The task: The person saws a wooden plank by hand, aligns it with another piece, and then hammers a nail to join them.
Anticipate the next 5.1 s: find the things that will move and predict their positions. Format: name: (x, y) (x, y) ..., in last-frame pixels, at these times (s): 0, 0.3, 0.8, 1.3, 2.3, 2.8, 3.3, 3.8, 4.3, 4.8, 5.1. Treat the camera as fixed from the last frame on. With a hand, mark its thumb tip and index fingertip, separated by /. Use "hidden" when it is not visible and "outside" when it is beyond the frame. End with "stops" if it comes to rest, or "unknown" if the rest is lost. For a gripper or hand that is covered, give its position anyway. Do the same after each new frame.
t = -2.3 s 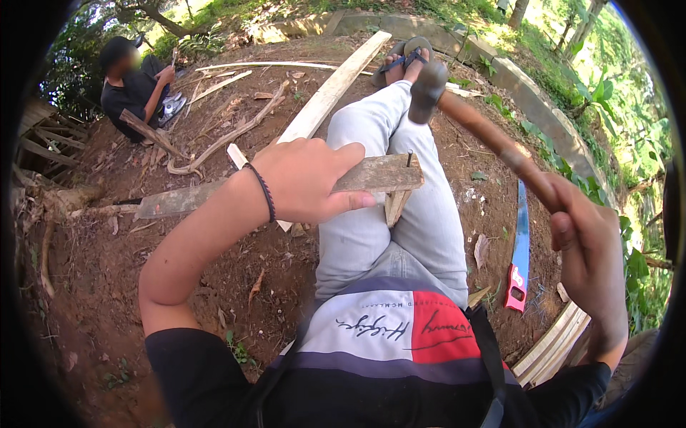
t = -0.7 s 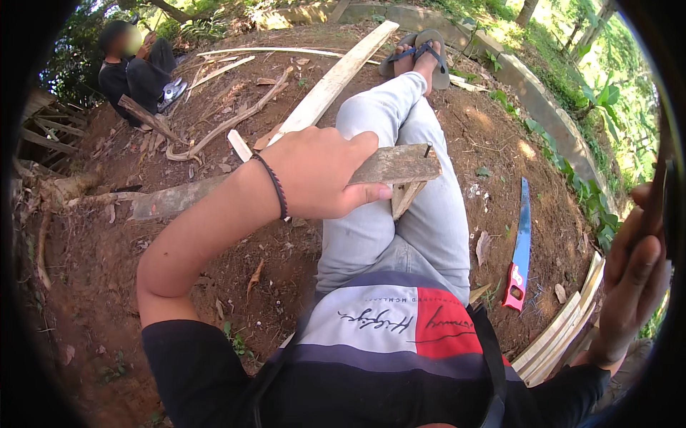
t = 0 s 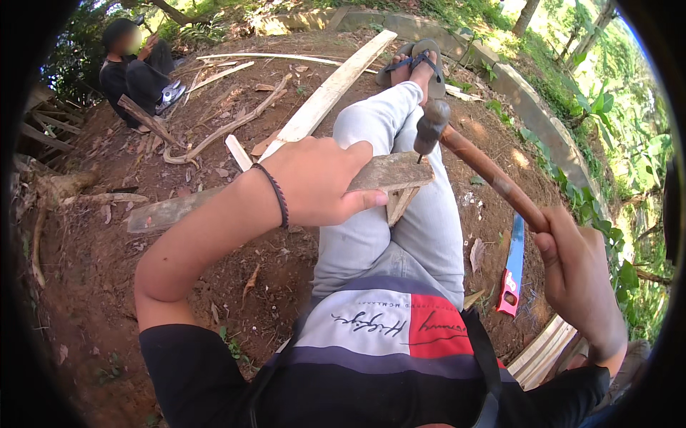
hammer with wooden handle: (480, 166) (481, 167) (502, 140) (521, 112) (638, 163) (529, 95) (471, 156) (417, 107) (374, 106) (382, 104) (407, 102)
weathered grey-faced wooden plank: (289, 190) (288, 191) (292, 188) (292, 190) (292, 191) (288, 195) (287, 196) (294, 146) (309, 134) (328, 134) (255, 125)
short yellowish wood piece: (400, 205) (400, 205) (400, 205) (400, 205) (400, 205) (400, 205) (400, 205) (380, 179) (378, 177) (390, 174) (403, 157)
left hand: (374, 200)/(345, 169) (376, 201)/(345, 171) (376, 197)/(348, 164) (376, 199)/(342, 170) (379, 196)/(344, 168) (380, 192)/(343, 165) (375, 191)/(340, 164) (330, 161)/(312, 137) (331, 155)/(313, 134) (350, 153)/(326, 138) (174, 79)/(224, 81)
right hand: (560, 228)/(559, 215) (584, 203)/(571, 199) (638, 208)/(607, 218) (595, 198)/(581, 208) (584, 205)/(570, 205) (565, 210)/(562, 214) (542, 202)/(540, 215) (392, 163)/(404, 153) (359, 171)/(372, 133) (376, 173)/(381, 142) (396, 163)/(399, 135)

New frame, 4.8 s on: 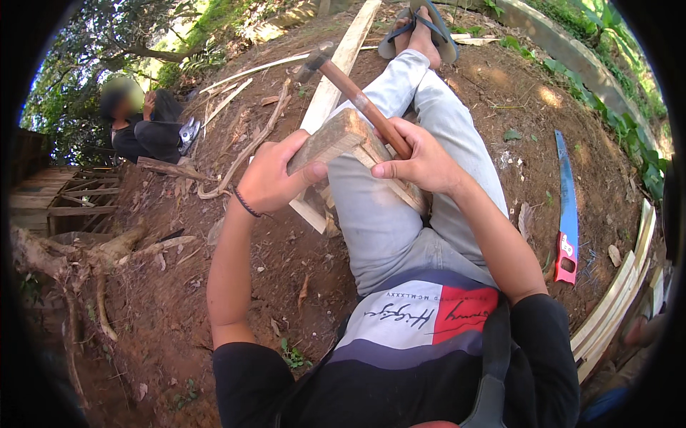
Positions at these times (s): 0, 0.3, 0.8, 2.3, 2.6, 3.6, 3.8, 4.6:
hammer with wooden handle: (357, 98) (385, 84) (393, 78) (396, 65) (383, 71) (387, 81) (377, 81) (377, 56)
weathered grey-faced wooden plank: (300, 160) (217, 193) (282, 185) (317, 157) stops
short yellowish wood piece: (390, 171) (399, 148) (401, 137) (392, 132) (392, 132) (402, 138) (405, 136) (414, 132)
thin yellowish wood sliver: hidden hidden hidden hidden hidden (420, 126) (420, 124) (421, 109)
left hand: (331, 170)/(313, 154) (141, 179)/(187, 150) (281, 169)/(279, 165) (398, 120)/(394, 105) (401, 129)/(396, 109) (412, 145)/(404, 110) (415, 139)/(405, 106) (421, 123)/(408, 101)
right hand: (372, 178)/(374, 137) (390, 160)/(392, 123) (400, 146)/(401, 118) (393, 134)/(405, 105) (396, 139)/(408, 115) (420, 151)/(417, 110) (423, 146)/(414, 104) (422, 129)/(421, 89)

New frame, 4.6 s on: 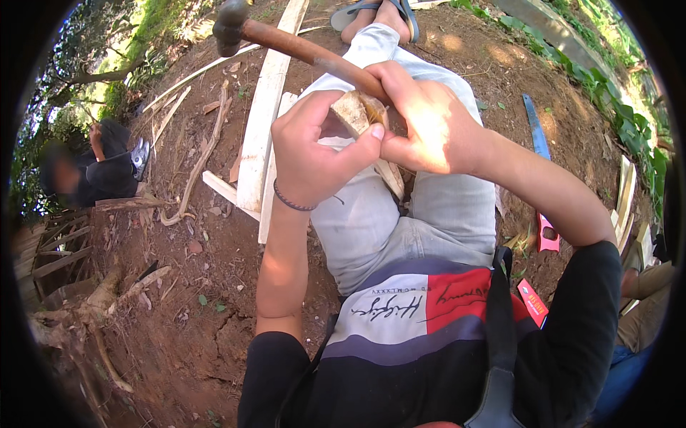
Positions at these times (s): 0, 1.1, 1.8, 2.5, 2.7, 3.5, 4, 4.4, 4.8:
hammer with wooden handle: (311, 53) (291, 115) (458, 81) (591, 49) (606, 49) (381, 69) (398, 82) (367, 93) (364, 103)
weathered grey-faced wooden plank: (271, 177) (271, 177) (271, 177) (271, 177) (271, 177) (271, 177) (282, 158) (282, 124) (255, 138)
short yellowish wood piece: (371, 144) (366, 173) (351, 220) (221, 172) (252, 87) (357, 121) (372, 139) (358, 143) (364, 150)
thin yellowish wood sliver: (375, 111) (361, 140) (448, 146) (574, 108) (528, 66) hidden hidden hidden hidden
left hand: (377, 130)/(358, 103) (364, 173)/(337, 144) (314, 278)/(293, 243) (91, 213)/(105, 192) (182, 66)/(212, 36) (270, 74)/(291, 63) (287, 136)/(265, 138) (289, 142)/(269, 138) (254, 192)/(238, 139)
right hand: (379, 135)/(372, 85) (378, 164)/(355, 138) (451, 144)/(441, 105) (621, 71)/(610, 70) (606, 29)/(597, 39) (348, 142)/(369, 97) (375, 163)/(389, 123) (353, 172)/(360, 129) (357, 180)/(358, 136)

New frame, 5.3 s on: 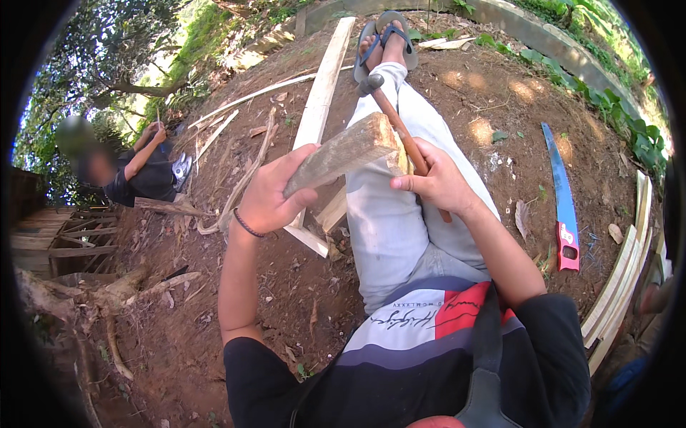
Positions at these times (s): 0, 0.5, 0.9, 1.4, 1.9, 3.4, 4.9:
hammer with wooden handle: (399, 128) (400, 128) (400, 129) (443, 97) (594, 84) (562, 40) (519, 228)
weathered grey-faced wooden plank: (316, 171) (315, 169) (302, 169) (288, 168) (272, 180) (274, 175) (280, 163)
left hand: (319, 194)/(311, 145) (315, 193)/(308, 151) (312, 194)/(303, 143) (312, 188)/(303, 135) (311, 189)/(299, 137) (316, 183)/(305, 135) (465, 346)/(477, 311)
right hand: (391, 186)/(396, 152) (391, 185)/(398, 157) (390, 185)/(397, 154) (462, 150)/(456, 140) (570, 120)/(527, 84) (554, 66)/(544, 95) (528, 235)/(535, 229)

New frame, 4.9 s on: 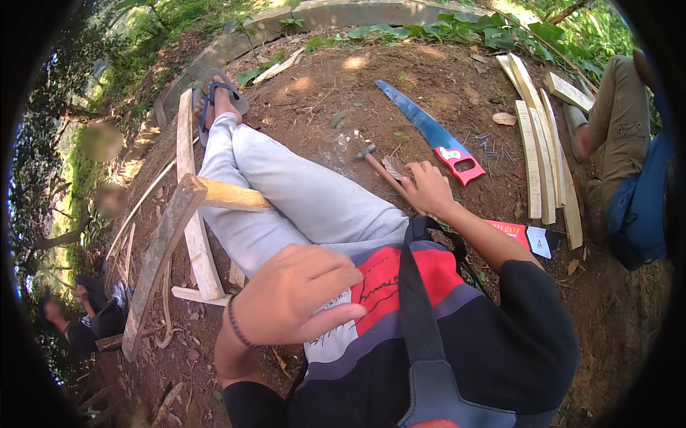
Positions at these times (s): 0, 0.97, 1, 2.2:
left hand: (361, 316)/(351, 279) (511, 323)/(512, 326) (511, 324)/(511, 327) (310, 257)/(331, 246)
right hand: (410, 181)/(415, 171) (495, 151)/(506, 148) (498, 152)/(509, 148) (490, 165)/(491, 165)

